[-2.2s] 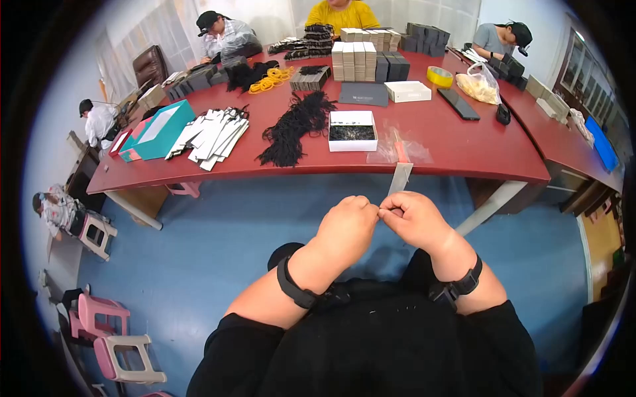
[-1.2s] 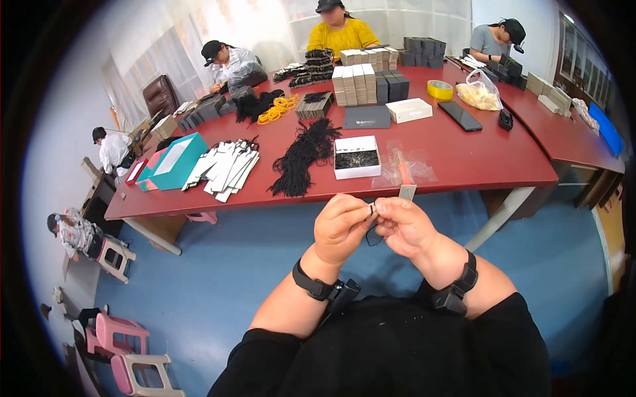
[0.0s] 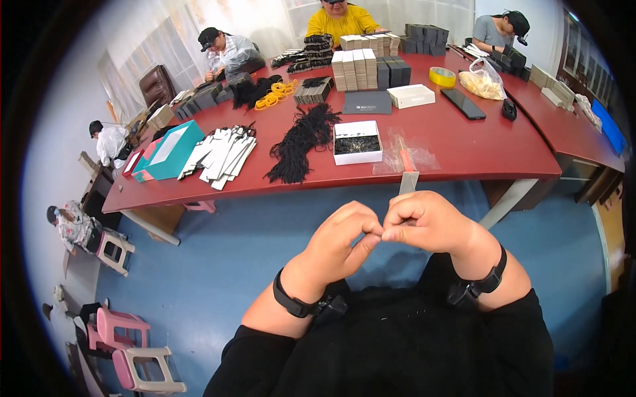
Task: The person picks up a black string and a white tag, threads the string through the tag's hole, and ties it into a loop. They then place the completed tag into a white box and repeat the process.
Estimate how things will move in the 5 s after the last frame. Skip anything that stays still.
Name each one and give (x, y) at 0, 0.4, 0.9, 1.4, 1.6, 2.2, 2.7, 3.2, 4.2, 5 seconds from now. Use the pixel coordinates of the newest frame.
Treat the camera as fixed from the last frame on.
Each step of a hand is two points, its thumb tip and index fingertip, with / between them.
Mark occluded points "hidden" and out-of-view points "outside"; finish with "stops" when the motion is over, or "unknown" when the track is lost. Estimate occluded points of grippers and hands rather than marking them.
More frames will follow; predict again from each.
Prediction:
black string: (379, 213) (380, 210) (390, 220) (378, 208) (380, 211) (397, 200) (385, 215) (396, 208) (405, 220) (405, 209)
white tag with black backing: (408, 183) (408, 183) (408, 183) (408, 183) (408, 183) (408, 183) (412, 198) (389, 239) hidden (385, 236)
left hand: (380, 236)/(380, 234) (379, 221)/(376, 215) (376, 217)/(373, 209) (356, 211)/(352, 206) (364, 213)/(360, 212) (367, 218)/(366, 220) (364, 234)/(362, 235) (377, 224)/(376, 228) (394, 220)/(398, 200) (390, 243)/(395, 200)
right hand: (387, 244)/(389, 236) (385, 218)/(384, 209) (386, 208)/(382, 210) (388, 209)/(387, 209) (397, 214)/(393, 210) (414, 196)/(422, 190) (408, 205)/(408, 201) (402, 206)/(394, 202) (401, 223)/(391, 211) (405, 205)/(395, 202)

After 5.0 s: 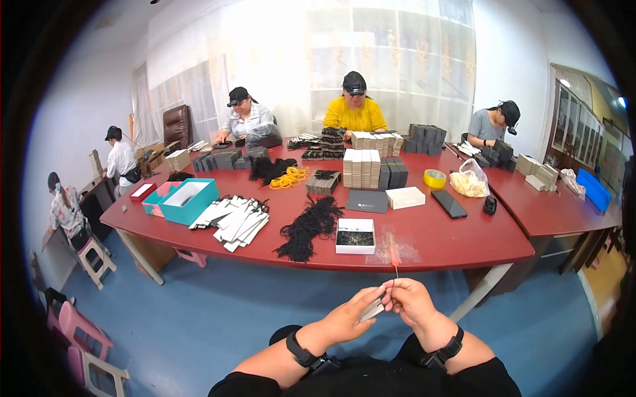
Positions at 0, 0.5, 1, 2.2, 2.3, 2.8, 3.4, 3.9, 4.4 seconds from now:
black string: (389, 293) (394, 290) (378, 321) hidden hidden hidden hidden hidden hidden
white tag with black backing: (372, 311) (371, 310) (369, 326) hidden hidden hidden hidden hidden hidden
black tag: hidden hidden hidden hidden hidden hidden (361, 202) (356, 175) (397, 298)
white tag: hidden hidden hidden hidden hidden hidden (400, 192) (400, 194) (442, 214)
left hand: (373, 320)/(381, 285) (369, 320)/(374, 298) (360, 333)/(368, 325) (262, 232)/(248, 209) (263, 232)/(248, 209) (284, 226)/(278, 213) (339, 213)/(335, 204) (332, 184)/(330, 183) (388, 284)/(390, 276)
right hand: (388, 289)/(380, 287) (412, 276)/(406, 273) (396, 306)/(391, 305) (426, 234)/(425, 226) (424, 227)/(422, 220) (410, 210)/(409, 200) (409, 210)/(409, 201) (408, 205)/(410, 202) (442, 215)/(444, 209)

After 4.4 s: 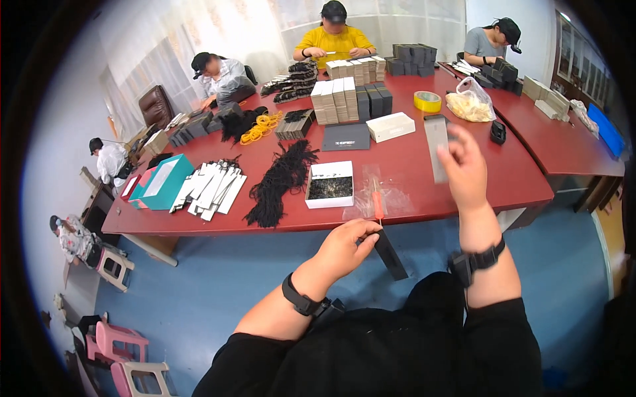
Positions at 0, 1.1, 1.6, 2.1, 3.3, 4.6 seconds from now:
black tag: (390, 255) (383, 224) (375, 238) (375, 238) hidden hidden
white tag: (437, 149) (387, 247) (381, 233) stops
black string: hidden hidden hidden hidden (254, 194) (340, 252)
plastic bag of yellow snacks: (470, 102) (470, 102) (470, 102) (470, 102) (462, 95) (417, 79)
left hand: (377, 240)/(379, 229) (372, 226)/(376, 215) (346, 228)/(345, 217) (308, 185)/(303, 181) (252, 202)/(250, 204) (336, 260)/(339, 252)
right hand: (438, 149)/(441, 141) (388, 245)/(389, 242) (407, 231)/(413, 229) (426, 176)/(425, 183) (465, 85)/(458, 95) (332, 265)/(324, 247)

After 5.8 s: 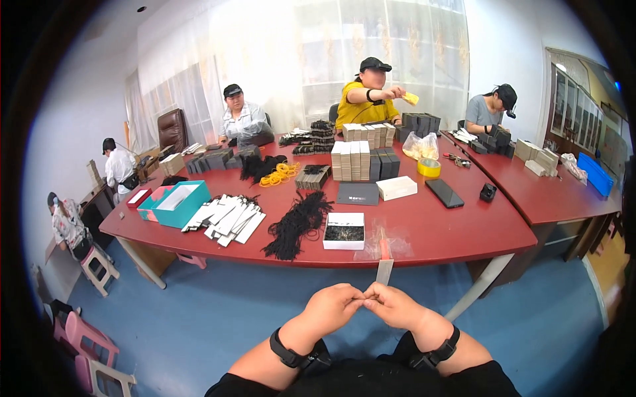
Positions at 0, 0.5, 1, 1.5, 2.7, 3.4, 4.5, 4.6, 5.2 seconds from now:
black string: (365, 298) (403, 222) (402, 222) (402, 223) (403, 222) (380, 309) hidden hidden (373, 315)
small safety pin: hidden hidden hidden hidden (338, 214) (363, 260) (388, 296) (390, 299) (373, 305)
left hand: (360, 301)/(359, 297) (342, 231)/(339, 227) (338, 231)/(334, 229) (341, 231)/(339, 229) (335, 217)/(333, 215) (358, 269)/(343, 263) (390, 293)/(389, 275) (381, 298)/(383, 295) (364, 306)/(366, 301)
right hand: (363, 304)/(361, 299) (409, 224)/(407, 226) (408, 225)/(408, 228) (409, 225)/(410, 227) (409, 226)/(409, 228) (373, 277)/(380, 277) (396, 259)/(392, 258) (424, 247)/(418, 245) (386, 276)/(381, 277)

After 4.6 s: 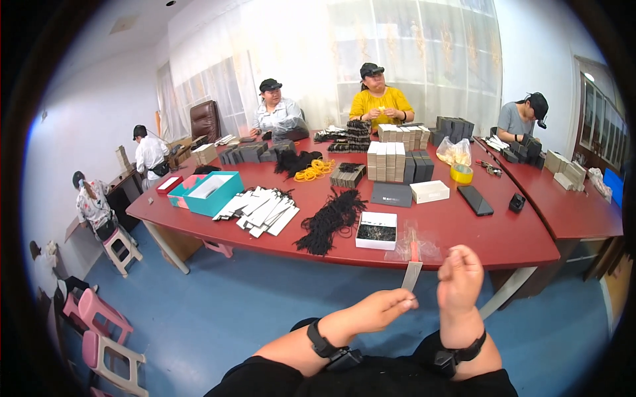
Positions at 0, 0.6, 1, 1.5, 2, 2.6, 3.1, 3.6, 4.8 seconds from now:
black string: hidden (399, 316) (392, 311) (402, 319) (400, 314) (411, 300) (396, 291) (405, 302) (385, 300)
small safety pin: (416, 302) (400, 306) (394, 295) (392, 294) (393, 291) hidden hidden hidden hidden
left hand: (408, 300)/(411, 297) (392, 306)/(394, 301) (387, 298)/(391, 291) (388, 297)/(387, 291) (389, 296)/(389, 291) (385, 290)/(384, 269) (388, 296)/(389, 292) (389, 300)/(393, 276) (392, 282)/(390, 278)
right hand: (455, 253)/(450, 250) (416, 279)/(411, 279) (399, 287)/(393, 291) (395, 292)/(391, 294) (397, 291)/(393, 294) (406, 282)/(405, 285) (399, 292)/(401, 292) (403, 289)/(404, 291) (398, 279)/(389, 273)

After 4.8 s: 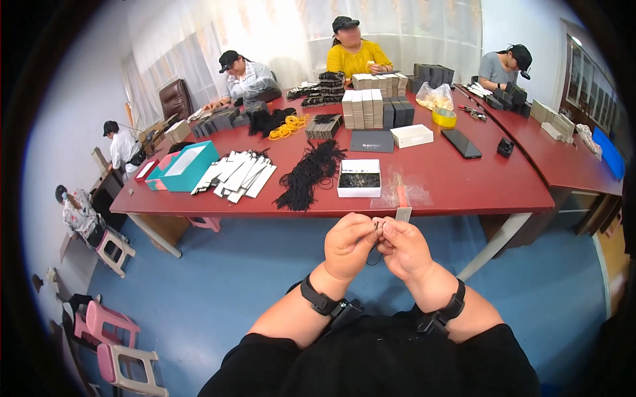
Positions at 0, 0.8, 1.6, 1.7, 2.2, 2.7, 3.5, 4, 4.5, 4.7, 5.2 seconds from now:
white tag: (402, 215) (402, 215) (402, 215) (402, 215) (402, 215) (402, 215) (402, 215) (404, 229) (386, 268) stops
black string: (375, 251) (385, 284) (402, 250) (402, 251) (396, 255) (396, 251) (392, 228) (381, 248) (394, 238) stops
left hand: (380, 231)/(377, 226) (381, 280)/(387, 275) (388, 243)/(381, 236) (388, 248)/(382, 240) (388, 253)/(385, 240) (377, 245)/(376, 238) (365, 234)/(366, 235) (366, 259)/(366, 259) (383, 253)/(384, 254) stops
right hand: (386, 227)/(375, 222) (392, 284)/(394, 278) (400, 232)/(399, 235) (399, 232)/(398, 235) (393, 239)/(392, 242) (393, 239)/(390, 241) (410, 228)/(418, 221) (399, 230)/(396, 230) (392, 246)/(387, 243) (399, 230)/(392, 234) (408, 226)/(403, 228)

